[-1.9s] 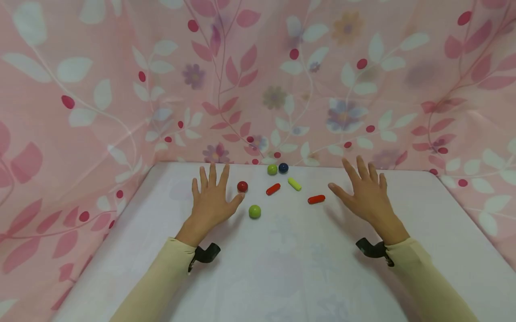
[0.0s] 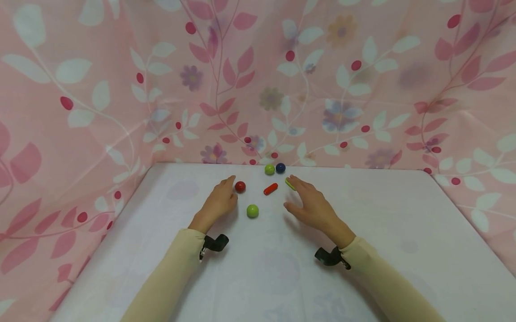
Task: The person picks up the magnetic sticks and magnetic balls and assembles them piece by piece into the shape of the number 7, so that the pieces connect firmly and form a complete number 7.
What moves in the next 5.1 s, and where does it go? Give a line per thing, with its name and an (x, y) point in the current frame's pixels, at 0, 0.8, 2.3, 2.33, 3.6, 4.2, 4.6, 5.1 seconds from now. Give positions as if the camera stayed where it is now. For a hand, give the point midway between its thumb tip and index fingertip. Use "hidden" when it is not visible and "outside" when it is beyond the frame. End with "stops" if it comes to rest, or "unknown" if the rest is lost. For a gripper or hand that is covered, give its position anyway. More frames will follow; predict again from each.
red magnetic ball: (240, 187) (240, 186) (233, 188) (233, 189) (246, 213) (252, 221) stops
green magnetic ball: (252, 211) (252, 211) (252, 211) (252, 211) (252, 211) (252, 211) (259, 204) (262, 199)
left hand: (232, 186) (239, 186) (232, 189) (233, 190) (247, 217) (252, 225) (255, 221) (255, 222)
right hand: (284, 192) (280, 195) (270, 199) (270, 199) (275, 201) (276, 206) (279, 207) (282, 205)

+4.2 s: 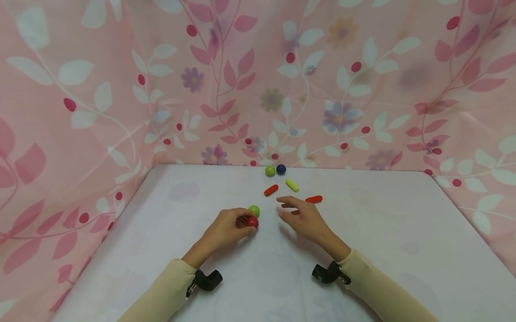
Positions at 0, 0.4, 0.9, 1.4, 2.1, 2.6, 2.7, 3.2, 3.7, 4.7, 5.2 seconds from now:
green magnetic ball: (254, 211) (259, 205) (262, 200) stops
right hand: (277, 207) (280, 208) (283, 206) (284, 206) (286, 204) (291, 199) (291, 198) (297, 190) (303, 182) (314, 199) (313, 201)

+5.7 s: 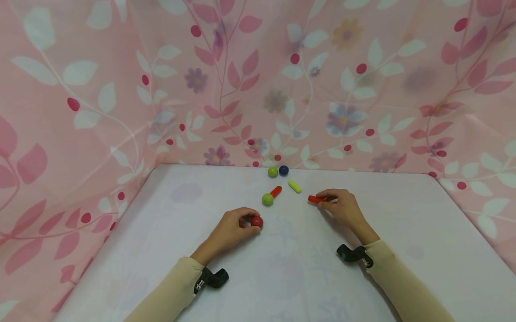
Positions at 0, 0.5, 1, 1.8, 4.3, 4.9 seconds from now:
red magnetic stick: (315, 199) (313, 199) (311, 198) (301, 203) (270, 223) (270, 223)
right hand: (317, 201) (315, 201) (313, 200) (302, 204) (270, 224) (271, 225)

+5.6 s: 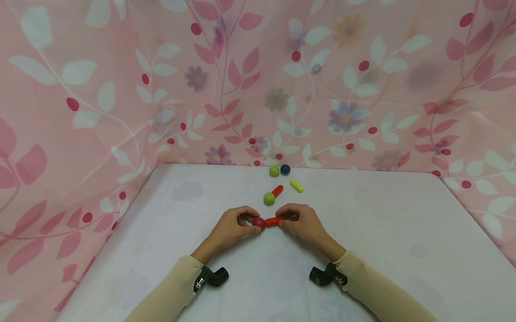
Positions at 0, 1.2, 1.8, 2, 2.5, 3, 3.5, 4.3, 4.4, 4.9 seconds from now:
right hand: (276, 220) (278, 219) (278, 220) (278, 220) (278, 219) (291, 200) (300, 183) (295, 175) (294, 174) (286, 165)

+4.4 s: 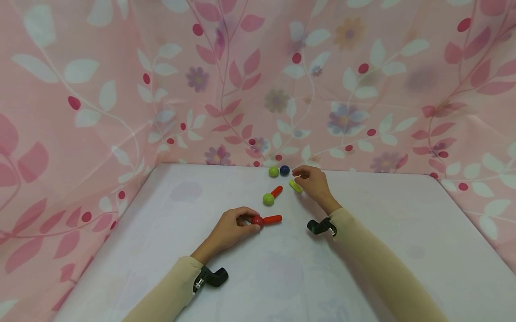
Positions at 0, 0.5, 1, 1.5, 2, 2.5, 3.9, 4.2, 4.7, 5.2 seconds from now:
dark blue magnetic ball: (285, 170) (285, 170) (288, 173) (290, 171) (290, 170) (289, 170) (291, 185) (290, 188) (290, 197) (289, 206)
right hand: (293, 175) (286, 166) (283, 174) (286, 170) (288, 169) (287, 170) (288, 184) (287, 188) (288, 198) (288, 207)

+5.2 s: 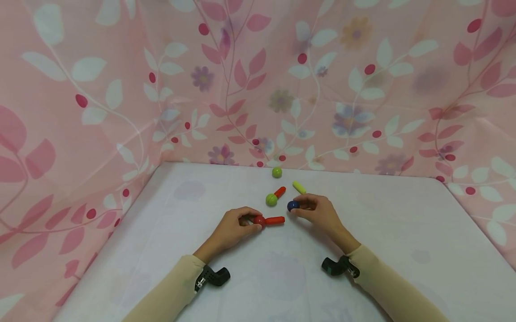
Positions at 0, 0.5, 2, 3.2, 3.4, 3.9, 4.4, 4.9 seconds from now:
dark blue magnetic ball: (293, 207) (291, 210) (289, 215) stops
right hand: (291, 207) (289, 212) (287, 218) (287, 218) (287, 219) (287, 214) (288, 197) (282, 192)

